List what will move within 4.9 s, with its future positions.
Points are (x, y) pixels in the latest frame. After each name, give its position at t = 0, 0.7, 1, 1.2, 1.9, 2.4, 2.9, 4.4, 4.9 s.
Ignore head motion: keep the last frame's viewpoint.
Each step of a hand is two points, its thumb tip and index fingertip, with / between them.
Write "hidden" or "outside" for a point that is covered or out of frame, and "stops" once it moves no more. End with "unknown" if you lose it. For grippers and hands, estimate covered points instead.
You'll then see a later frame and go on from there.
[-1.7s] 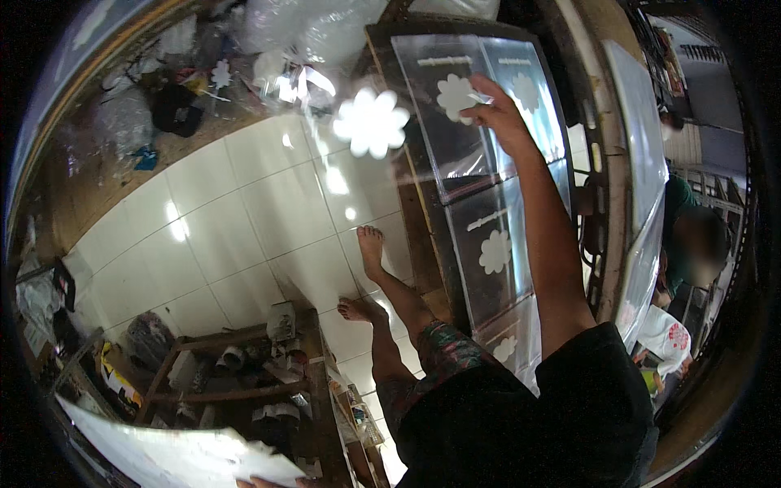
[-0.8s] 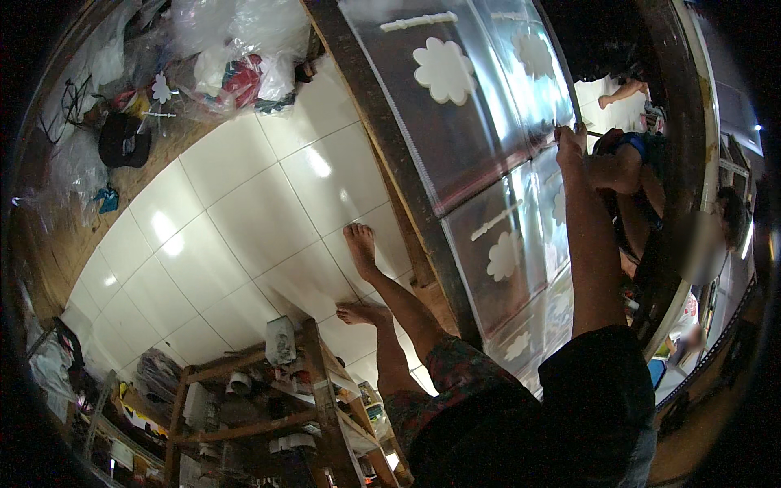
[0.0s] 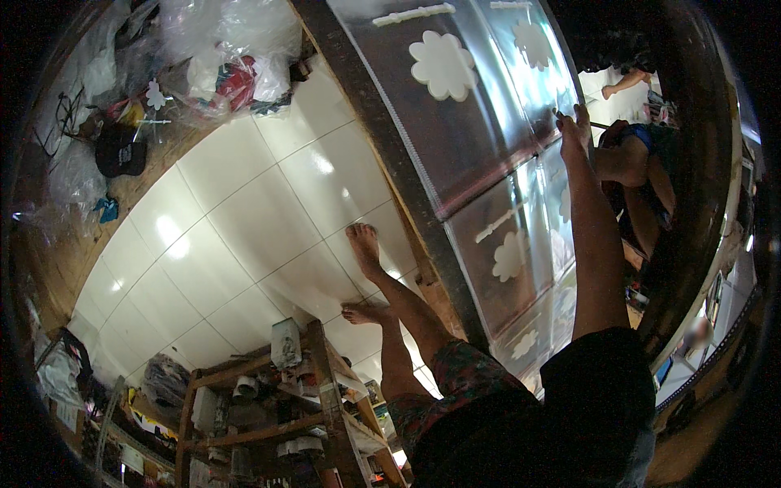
clear plastic bag with white flower print: hidden hidden hidden hidden hidden outside outside (334, 199) (438, 91)
right hand: (563, 116)/(578, 104) (563, 120)/(579, 106) (550, 126)/(548, 117) (549, 130)/(550, 121) (368, 292)/(354, 271) (379, 396)/(365, 389) outside (420, 148)/(408, 84) (496, 150)/(507, 136)

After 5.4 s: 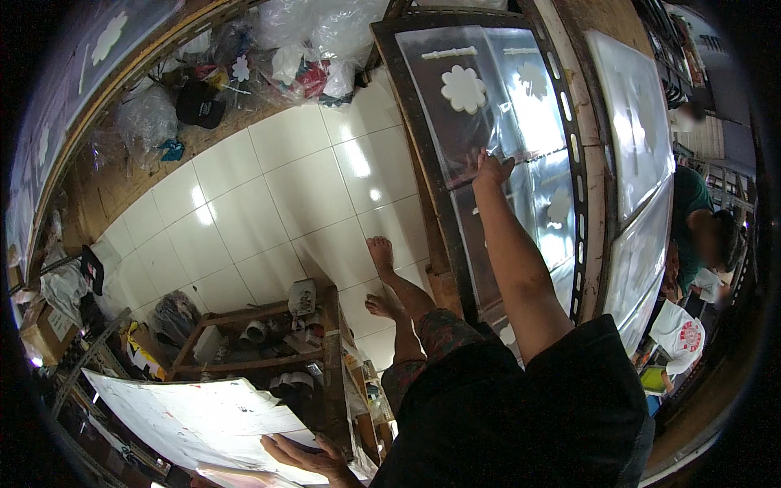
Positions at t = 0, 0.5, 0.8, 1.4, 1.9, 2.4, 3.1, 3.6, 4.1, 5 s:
clear plastic bag with white flower print: hidden hidden hidden hidden outside outside (423, 469) (479, 403) (489, 294) (554, 223)
left hand: (313, 436)/(272, 435) (314, 434)/(271, 434) (314, 433)/(270, 432) (323, 432)/(289, 436) outside (314, 478)/(298, 480) (455, 447)/(454, 443) (373, 466)/(350, 474) (362, 464)/(336, 473) (359, 468)/(325, 482)
right hand: (514, 155)/(485, 153) (489, 156)/(509, 153) (473, 163)/(475, 150) (418, 281)/(411, 267) (422, 321)/(418, 313) (417, 354)/(411, 345) (430, 415)/(416, 409) (498, 335)/(491, 315) (537, 250)/(548, 226) (575, 243)/(586, 236)

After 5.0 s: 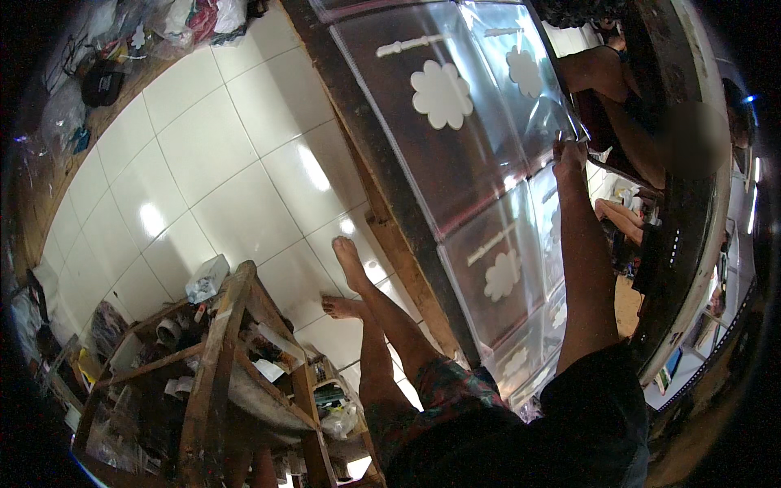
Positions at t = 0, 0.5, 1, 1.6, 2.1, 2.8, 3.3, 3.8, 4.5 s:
clear plastic bag with white flower print: hidden hidden hidden hidden hidden hidden outside outside (419, 369)
right hand: (564, 141)/(575, 132) (570, 138)/(576, 131) (575, 132)/(573, 132) (540, 146)/(544, 136) (331, 332)/(323, 333) (341, 324)/(332, 318) (355, 372)/(346, 357) outside (470, 268)/(436, 208)

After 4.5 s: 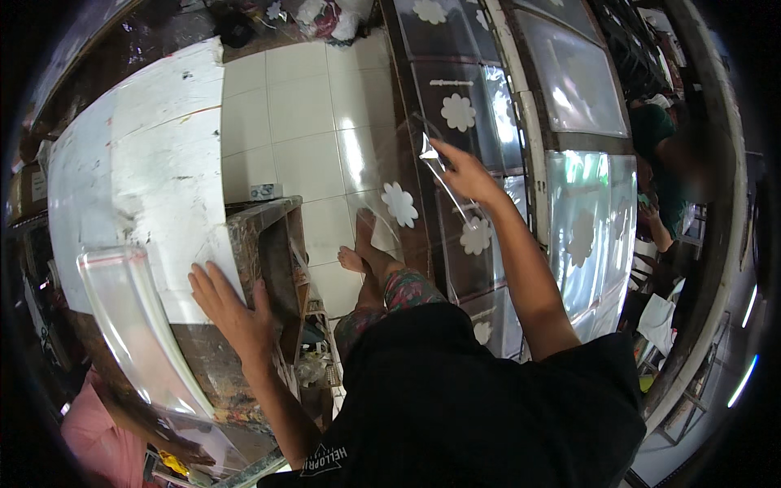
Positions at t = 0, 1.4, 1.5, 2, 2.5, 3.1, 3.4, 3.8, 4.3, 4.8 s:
clear plastic bag with white flower print: (410, 193) (460, 133) (461, 131) stops
clear plastic bag with white flower print: hidden hidden hidden hidden hidden hidden hidden hidden (200, 409) (252, 380)
left hand: (255, 283)/(209, 261) (243, 300)/(199, 285) (243, 297)/(201, 282) unknown
right hand: (444, 171)/(433, 136) (494, 176)/(485, 177) (495, 176)/(480, 175) (467, 178)/(475, 169) (443, 183)/(448, 171) (388, 257)/(385, 244) (399, 246)/(397, 233) (406, 265)/(403, 257) (418, 256)/(416, 247) (379, 306)/(357, 278)

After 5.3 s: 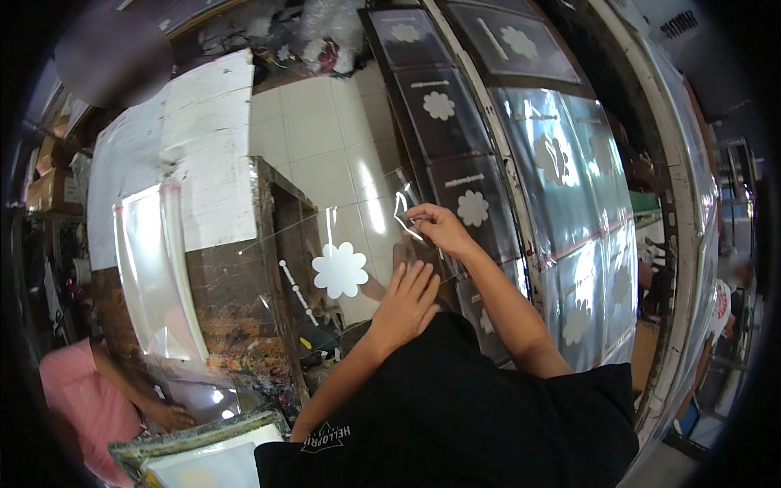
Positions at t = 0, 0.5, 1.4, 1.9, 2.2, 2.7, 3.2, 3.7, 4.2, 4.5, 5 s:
clear plastic bag with white flower print: (359, 255) (438, 214) (531, 210) (532, 208) (529, 206) (522, 209) stops
clear plastic bag with white flower print: hidden hidden hidden hidden hidden hidden hidden hidden hidden (162, 343) (194, 291)
left hand: (433, 306)/(433, 279) (378, 329)/(364, 315) (402, 361)/(391, 352) (401, 360)/(392, 352) (401, 361)/(391, 352) (398, 361)/(390, 352) (400, 363)/(391, 355) (378, 305)/(371, 298) (286, 290)/(275, 285) (215, 293)/(177, 292) (243, 254)/(228, 241)
right hand: (418, 226)/(406, 215) (484, 210)/(482, 192) (551, 251)/(563, 247) (554, 246)/(565, 244) (554, 246)/(567, 241) (538, 250)/(538, 243) (451, 251)/(449, 246) (389, 277)/(388, 278) (410, 228)/(410, 227) (400, 217)/(399, 217) (377, 214)/(372, 214)

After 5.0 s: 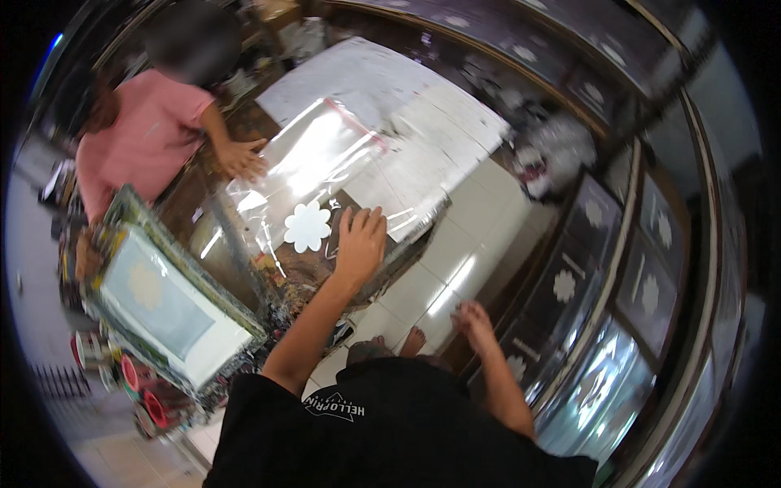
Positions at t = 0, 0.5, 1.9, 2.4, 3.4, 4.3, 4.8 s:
clear plastic bag with white flower print: (327, 216) (418, 337) (504, 381) stops
left hand: (379, 238)/(381, 220) (423, 393)/(442, 381) (337, 404)/(340, 397) (337, 405)/(338, 397) (338, 403)/(340, 396) (362, 311)/(353, 284) (357, 297)/(343, 267)
right hand: (466, 309)/(462, 306) (472, 341)/(470, 327) (489, 417)/(498, 426) (495, 424)/(493, 423) (474, 401)/(485, 400) (450, 354)/(452, 349) (459, 356)/(461, 352)

